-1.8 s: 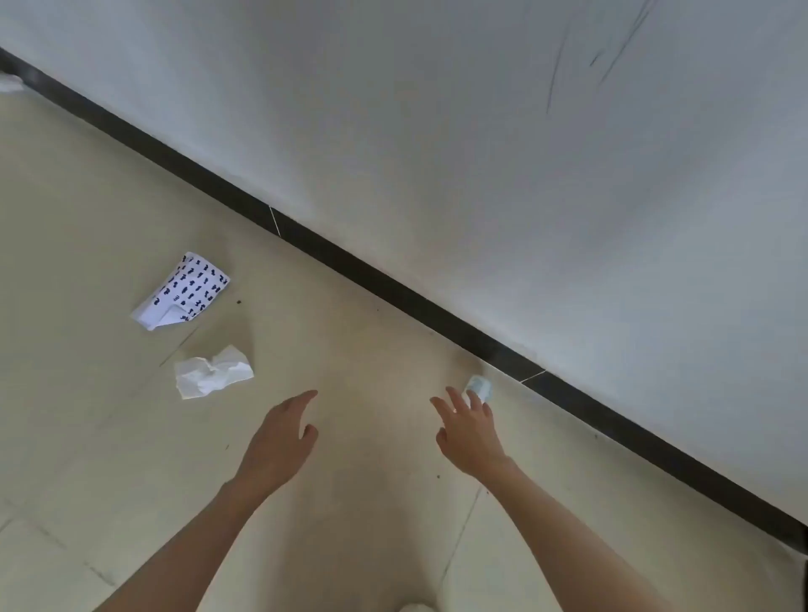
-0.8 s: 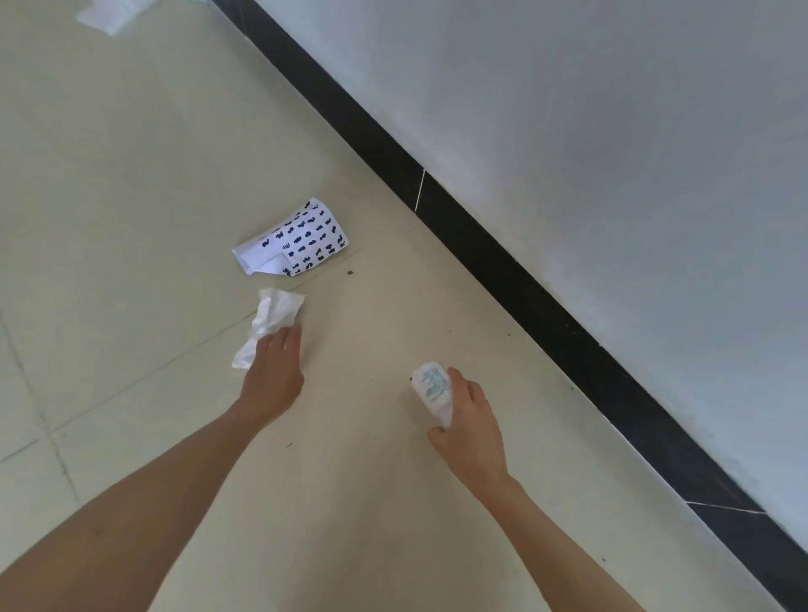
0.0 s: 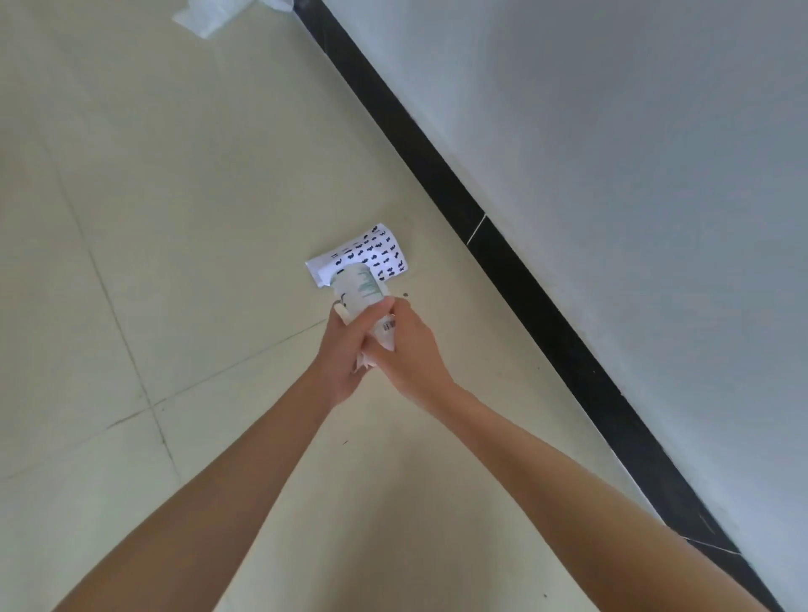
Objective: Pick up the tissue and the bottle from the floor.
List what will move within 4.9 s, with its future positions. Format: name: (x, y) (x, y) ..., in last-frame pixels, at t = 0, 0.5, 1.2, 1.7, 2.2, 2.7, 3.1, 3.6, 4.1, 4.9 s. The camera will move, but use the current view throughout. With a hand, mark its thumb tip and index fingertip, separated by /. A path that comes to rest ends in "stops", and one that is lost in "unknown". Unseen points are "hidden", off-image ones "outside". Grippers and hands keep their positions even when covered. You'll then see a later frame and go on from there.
small white bottle: (366, 304) (294, 256) (295, 248) outside hidden hidden hidden hidden outside outside
white paper with black print: (366, 255) (366, 255) (364, 261) (292, 93) hidden hidden hidden hidden outside outside
folded white tissue: (221, 13) (221, 13) (221, 13) (221, 13) (221, 13) (221, 13) (221, 13) (221, 13) (221, 13) outside
left hand: (392, 305)/(394, 306) (320, 261)/(310, 274) (311, 251)/(308, 271) outside/(262, 33) unknown
right hand: (355, 333)/(369, 310) (380, 269)/(356, 228) (374, 302)/(363, 280) (275, 72)/(286, 95) unknown

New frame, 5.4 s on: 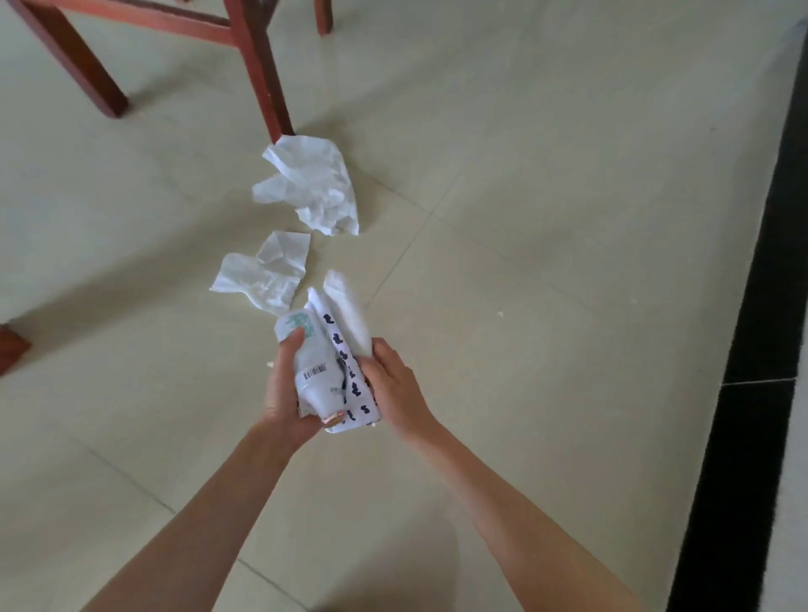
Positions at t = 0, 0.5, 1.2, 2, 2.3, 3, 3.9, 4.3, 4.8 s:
small white bottle: (312, 367) (114, 338) (164, 268) (201, 268) (209, 272) hidden hidden hidden hidden
white paper with black print: (346, 368) (155, 338) (195, 268) (229, 269) (237, 273) hidden hidden hidden hidden
folded white tissue: (350, 315) (117, 268) (172, 218) (216, 223) (218, 228) hidden hidden hidden hidden
crumpled white tissue: (265, 273) (265, 273) (266, 280) (327, 235) (320, 246) hidden hidden hidden hidden
large crumpled white tissue: (311, 184) (311, 184) (311, 184) (308, 181) (301, 225) hidden hidden hidden hidden
left hand: (308, 330)/(355, 344) (90, 288)/(152, 313) (154, 229)/(186, 251) (194, 233)/(223, 252) (202, 238)/(230, 259) unknown
right hand: (357, 361)/(357, 372) (308, 282)/(300, 269) (276, 320)/(241, 272) (331, 228)/(323, 227) (322, 238)/(316, 222) unknown

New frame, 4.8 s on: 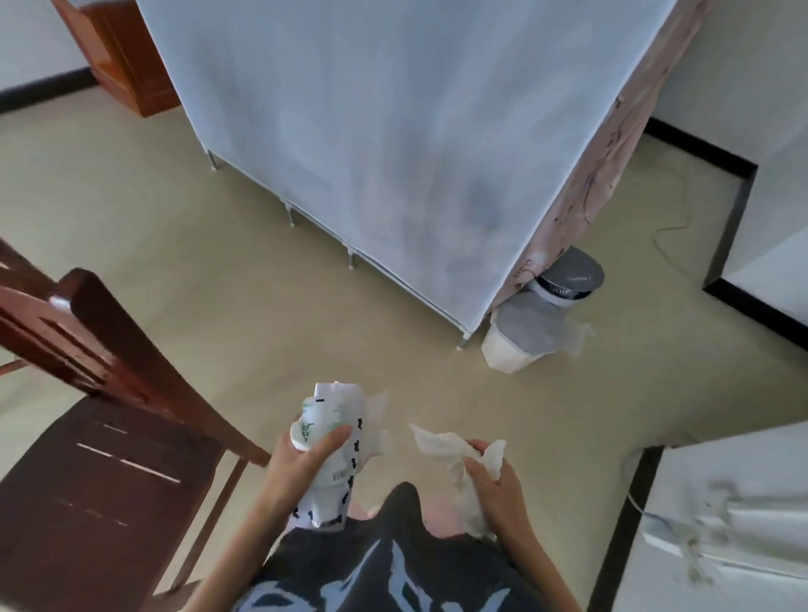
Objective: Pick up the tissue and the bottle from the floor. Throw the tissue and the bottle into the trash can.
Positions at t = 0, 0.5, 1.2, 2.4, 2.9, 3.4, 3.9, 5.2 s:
small white bottle: (327, 461) (327, 245) (149, 111) outside outside outside outside hidden
white paper with black print: (352, 448) (338, 234) (158, 103) outside outside outside outside hidden
folded white tissue: (376, 423) (349, 221) (163, 93) outside outside outside outside hidden
large crumpled white tissue: (465, 467) (410, 223) (227, 98) outside outside outside outside outside
left hand: (352, 435)/(342, 423) (337, 218)/(323, 235) (149, 86)/(148, 114) outside outside outside outside outside
right hand: (466, 458)/(458, 449) (407, 223)/(406, 225) (230, 110)/(224, 108) outside outside outside outside outside

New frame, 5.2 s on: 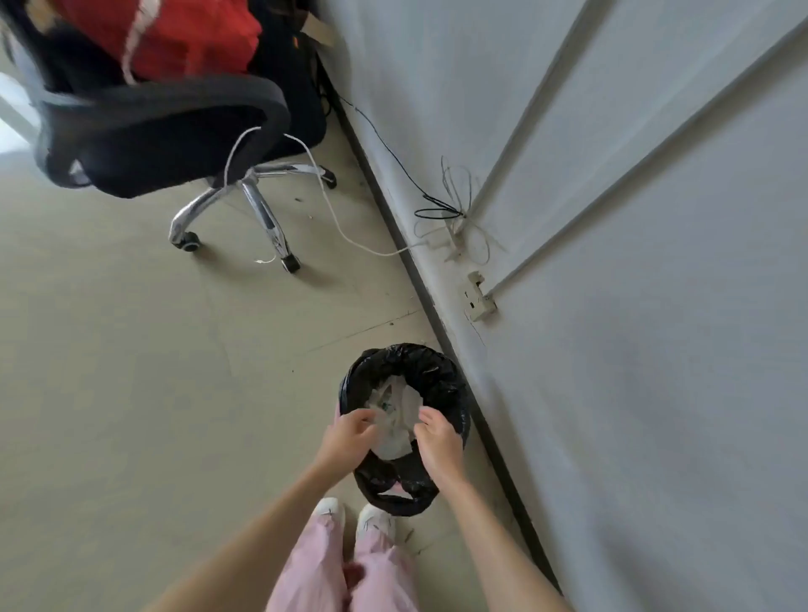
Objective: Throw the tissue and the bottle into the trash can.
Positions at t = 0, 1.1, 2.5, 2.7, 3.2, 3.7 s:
left hand: (377, 425)/(380, 415) outside outside outside outside outside
right hand: (418, 422)/(418, 405) outside outside outside outside outside

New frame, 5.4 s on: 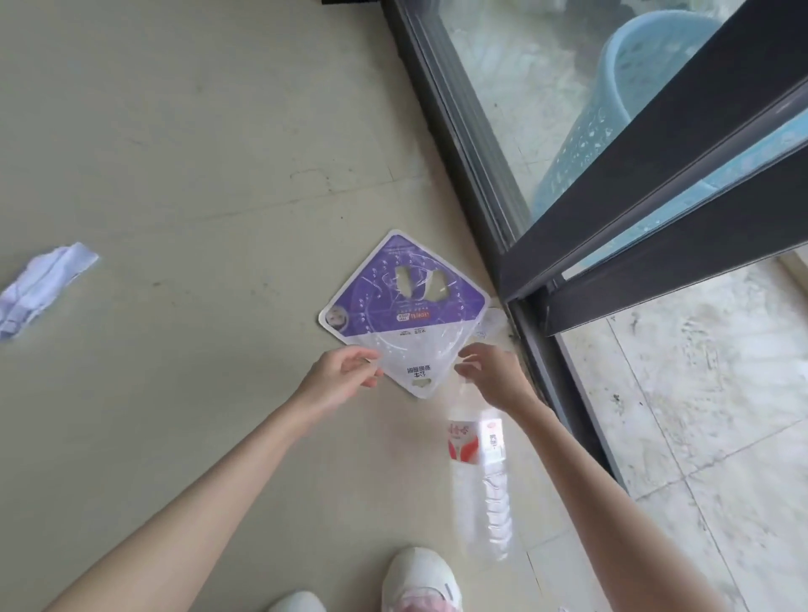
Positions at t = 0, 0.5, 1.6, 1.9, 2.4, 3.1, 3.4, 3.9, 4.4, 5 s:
clear plastic water bottle: (478, 464) (321, 370) (284, 352) (210, 328) outside outside outside outside hidden hidden
purple and white plastic package: (404, 312) (404, 312) (354, 321) (252, 290) outside outside outside outside hidden hidden
twisted strip of printed paper: (42, 286) (42, 286) (42, 286) (42, 286) (42, 286) (42, 286) (59, 317) outside hidden hidden
left hand: (379, 365)/(384, 357) (340, 343)/(340, 329) (278, 332)/(285, 319) (182, 312)/(215, 302) outside outside outside outside unknown
right hand: (458, 366)/(461, 356) (387, 269)/(400, 256) (379, 303)/(386, 290) (314, 283)/(314, 267) (87, 317)/(81, 305) (69, 298)/(4, 283) (97, 318)/(69, 308) outside unknown

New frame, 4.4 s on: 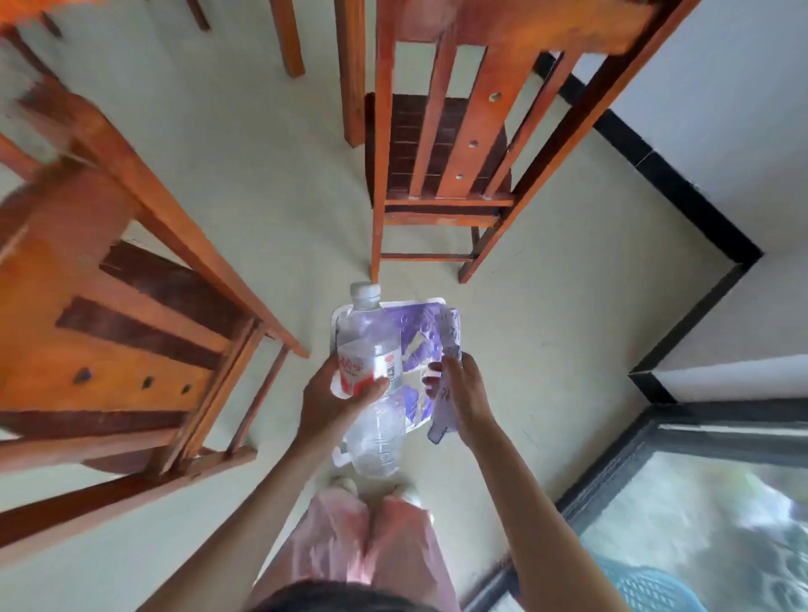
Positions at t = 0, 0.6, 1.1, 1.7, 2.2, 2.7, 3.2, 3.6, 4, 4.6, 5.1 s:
clear plastic water bottle: (371, 382) outside outside hidden hidden outside outside outside outside outside outside
purple and white plastic package: (407, 360) outside hidden hidden hidden hidden hidden outside hidden outside outside
twisted strip of printed paper: (446, 379) (389, 450) outside outside outside outside outside outside outside outside outside
left hand: (387, 385)/(373, 364) (336, 610)/(270, 588) outside unknown
right hand: (442, 362)/(439, 361) (374, 440)/(366, 435) outside outside outside outside outside outside outside outside outside

